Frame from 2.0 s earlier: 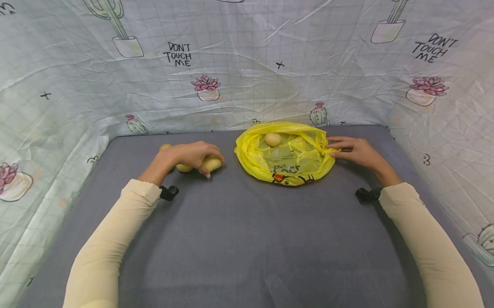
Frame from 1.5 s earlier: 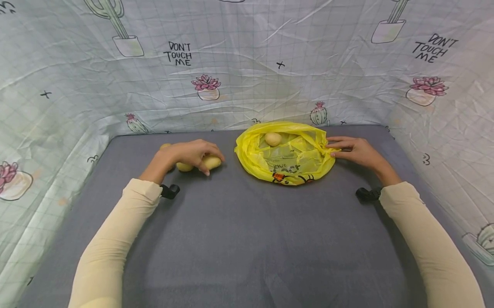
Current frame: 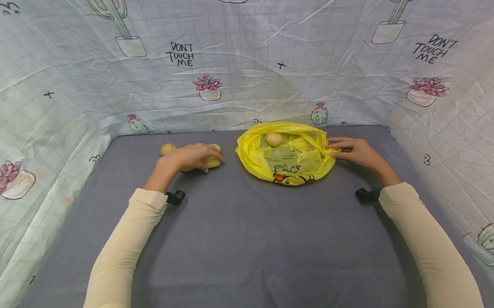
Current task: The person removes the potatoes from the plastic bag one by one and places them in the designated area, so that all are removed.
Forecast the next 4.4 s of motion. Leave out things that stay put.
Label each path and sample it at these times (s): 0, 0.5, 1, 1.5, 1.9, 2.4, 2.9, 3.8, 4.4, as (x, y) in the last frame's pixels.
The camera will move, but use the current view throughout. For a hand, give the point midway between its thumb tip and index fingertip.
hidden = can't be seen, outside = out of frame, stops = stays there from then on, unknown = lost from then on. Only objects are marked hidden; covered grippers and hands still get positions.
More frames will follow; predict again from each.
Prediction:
left hand: (213, 168) (216, 164) (230, 150) (254, 142) (272, 143) (284, 139) (286, 139) (286, 146) (283, 148)

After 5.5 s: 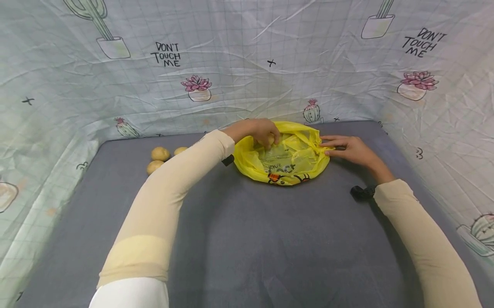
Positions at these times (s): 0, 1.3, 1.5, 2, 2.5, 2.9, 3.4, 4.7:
oval yellow potato: (269, 139) (244, 139) (235, 146) (226, 148) (217, 153) (209, 156) (194, 162) (171, 172)
left hand: (273, 146) (250, 146) (241, 152) (233, 155) (224, 160) (217, 162) (201, 167) (179, 177)

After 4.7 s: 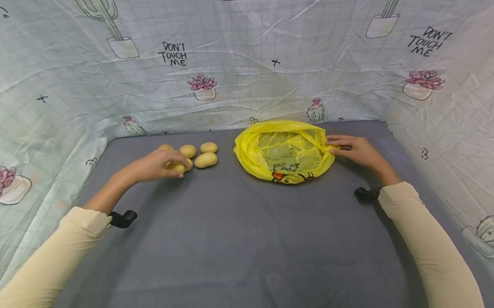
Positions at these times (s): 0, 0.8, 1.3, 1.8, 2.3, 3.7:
oval yellow potato: (176, 169) (167, 176) (161, 178) (156, 180) (155, 180) (159, 181)
left hand: (184, 173) (174, 179) (169, 181) (162, 183) stops

